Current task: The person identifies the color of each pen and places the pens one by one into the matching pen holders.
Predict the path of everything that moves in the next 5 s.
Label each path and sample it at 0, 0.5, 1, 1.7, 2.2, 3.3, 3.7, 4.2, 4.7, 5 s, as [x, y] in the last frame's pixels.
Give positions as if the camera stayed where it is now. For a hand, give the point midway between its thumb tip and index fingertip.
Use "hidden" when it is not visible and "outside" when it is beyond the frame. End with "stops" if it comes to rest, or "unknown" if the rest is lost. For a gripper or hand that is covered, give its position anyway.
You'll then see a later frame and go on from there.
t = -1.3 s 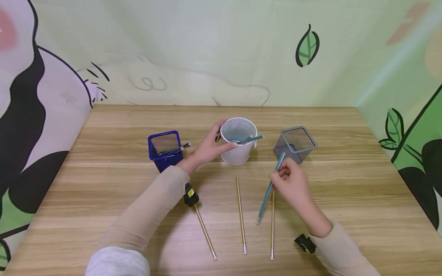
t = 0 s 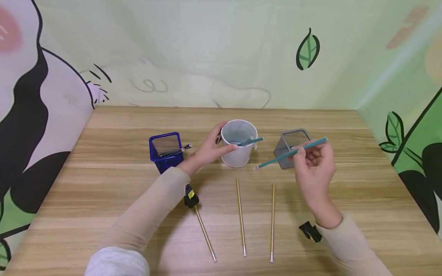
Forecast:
teal pencil: [291, 153] [292, 145] [284, 145] [266, 146] [257, 145] [245, 144] stops
left hand: [230, 134] [229, 134] [229, 134] [230, 134] [230, 134] [230, 134] [230, 134] [229, 134] [225, 134] [221, 139]
right hand: [293, 146] [295, 140] [289, 143] [270, 145] [260, 146] [249, 144] [249, 147] [253, 147] [260, 143] [269, 140]

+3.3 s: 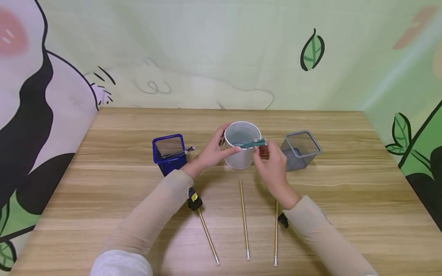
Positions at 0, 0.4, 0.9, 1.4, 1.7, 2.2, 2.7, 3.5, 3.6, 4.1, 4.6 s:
gold pencil: [205, 228] [205, 228] [205, 228] [205, 228] [205, 228] [205, 228] [205, 228] [205, 228] [205, 227] [202, 230] [196, 231]
left hand: [233, 135] [233, 135] [233, 135] [228, 135] [224, 141] [219, 154] [210, 169] [200, 190] [199, 193] [196, 198] [196, 199]
right hand: [253, 146] [253, 149] [257, 149] [263, 145] [273, 141] [286, 139] [291, 141] [294, 143] stops

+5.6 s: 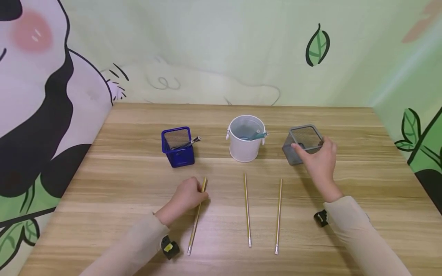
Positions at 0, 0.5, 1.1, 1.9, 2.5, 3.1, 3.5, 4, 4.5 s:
gold pencil: [198, 216] [203, 207] [213, 194] [230, 175] [248, 168] [261, 152] [287, 148] [301, 145] [305, 146]
left hand: [203, 190] [208, 182] [211, 173] [223, 166] [238, 163] [256, 150] [276, 147] [292, 144] [296, 145]

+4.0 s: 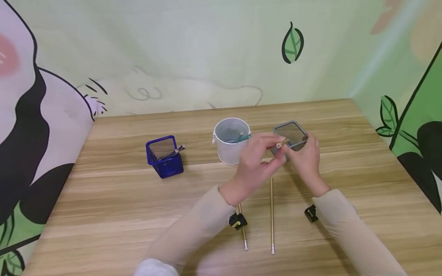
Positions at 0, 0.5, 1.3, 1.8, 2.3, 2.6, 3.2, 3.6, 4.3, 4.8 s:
gold pencil: [285, 143] [289, 143] [284, 136] [283, 135] [282, 136] [281, 136] [278, 131] stops
left hand: [276, 143] [281, 143] [274, 133] [273, 132] [272, 132] [270, 132] [267, 135] [266, 139] [269, 150] [266, 157]

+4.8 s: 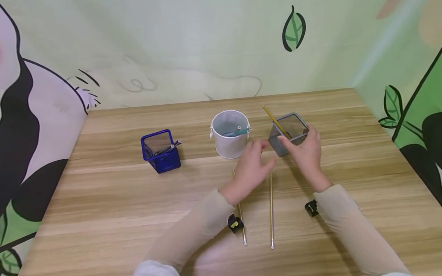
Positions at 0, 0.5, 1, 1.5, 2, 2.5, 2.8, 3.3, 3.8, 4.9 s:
gold pencil: [271, 209] [271, 209] [271, 209] [272, 209] [268, 210] [266, 210] [266, 209] [268, 209] [270, 206] [272, 199]
left hand: [265, 152] [266, 164] [264, 183] [265, 187] [263, 192] [262, 191] [263, 192] [265, 194] [268, 191] [267, 186]

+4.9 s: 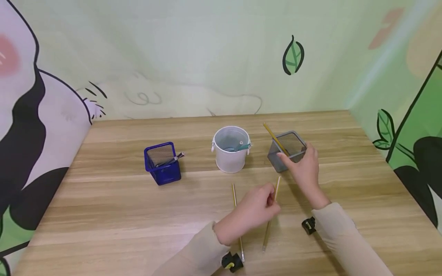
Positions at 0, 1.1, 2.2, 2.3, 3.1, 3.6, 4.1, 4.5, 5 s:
gold pencil: [271, 212] [271, 192] [268, 164] [268, 162] [271, 151] [274, 149] [278, 148] [282, 149] [283, 150]
left hand: [266, 199] [263, 177] [256, 159] [256, 157] [261, 149] [264, 146] [270, 146] [274, 148] [273, 150]

